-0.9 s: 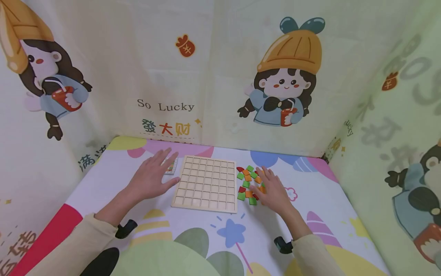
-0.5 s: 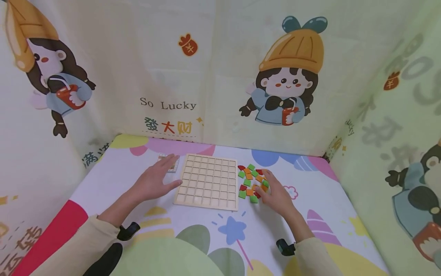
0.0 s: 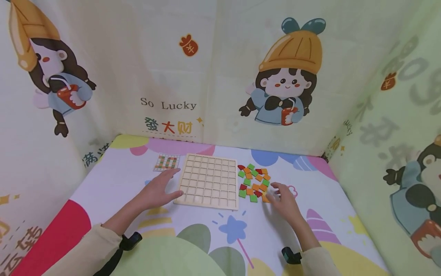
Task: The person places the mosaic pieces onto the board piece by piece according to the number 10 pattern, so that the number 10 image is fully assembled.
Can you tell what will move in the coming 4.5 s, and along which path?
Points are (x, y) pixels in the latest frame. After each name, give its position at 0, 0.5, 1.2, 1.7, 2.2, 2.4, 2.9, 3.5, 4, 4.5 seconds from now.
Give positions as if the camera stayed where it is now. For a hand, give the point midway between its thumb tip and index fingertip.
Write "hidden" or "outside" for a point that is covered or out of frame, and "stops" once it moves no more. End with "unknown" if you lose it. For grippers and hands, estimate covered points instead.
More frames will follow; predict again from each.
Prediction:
orange square mosaic tile: (265, 199) (265, 199) (265, 199) (265, 199) (263, 197) (260, 195) (250, 189) (240, 182) (231, 179) (224, 176)
left hand: (178, 182) (180, 186) (180, 193) (181, 196) (182, 193) (182, 193) (183, 192) (184, 194) (183, 189) (180, 192)
right hand: (269, 191) (267, 198) (265, 202) (265, 203) (262, 200) (260, 198) (250, 192) (239, 185) (230, 182) (223, 179)

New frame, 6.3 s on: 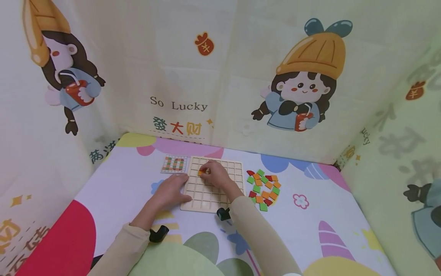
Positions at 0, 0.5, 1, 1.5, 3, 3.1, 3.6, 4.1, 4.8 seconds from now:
right hand: (198, 174) (199, 173) (206, 175) (214, 173) (264, 193) (264, 194) (265, 195) (265, 195) (262, 192)

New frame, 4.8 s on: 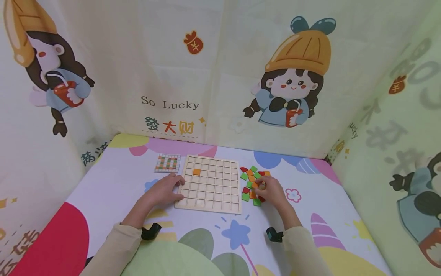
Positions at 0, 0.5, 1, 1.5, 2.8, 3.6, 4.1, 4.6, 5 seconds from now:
orange square mosaic tile: (255, 186) (245, 182) (236, 178) (223, 176) (208, 170) (199, 169) (197, 169) (194, 167) (191, 166)
right hand: (255, 188) (244, 185) (235, 180) (223, 178) (206, 172) (198, 170) (194, 170) (192, 167) (189, 167)

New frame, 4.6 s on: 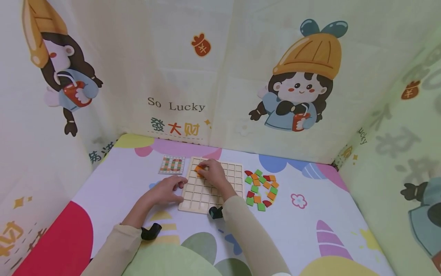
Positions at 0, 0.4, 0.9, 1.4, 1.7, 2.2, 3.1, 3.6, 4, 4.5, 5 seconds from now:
right hand: (196, 169) (193, 169) (192, 168) (195, 167) (200, 166) (211, 169) (235, 173) (251, 178) (257, 181) (257, 183) (257, 186)

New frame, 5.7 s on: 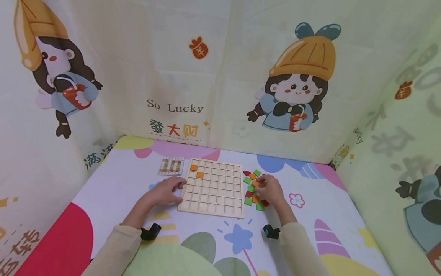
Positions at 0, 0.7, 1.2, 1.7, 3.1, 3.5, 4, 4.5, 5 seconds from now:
orange square mosaic tile: (255, 183) (248, 184) (241, 183) (232, 183) (202, 189) (199, 189) stops
right hand: (256, 186) (248, 187) (241, 186) (233, 186) (202, 192) (198, 191) (196, 191) (206, 188) (221, 187)

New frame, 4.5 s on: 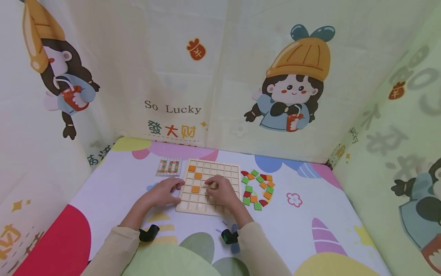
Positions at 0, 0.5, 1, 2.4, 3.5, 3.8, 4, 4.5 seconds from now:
orange square mosaic tile: (254, 199) (254, 199) hidden (253, 198) (237, 197) (226, 197) (220, 198) (205, 199)
right hand: (204, 189) (219, 187) (235, 187) (252, 202) (235, 200) (224, 200) (217, 201) (203, 201)

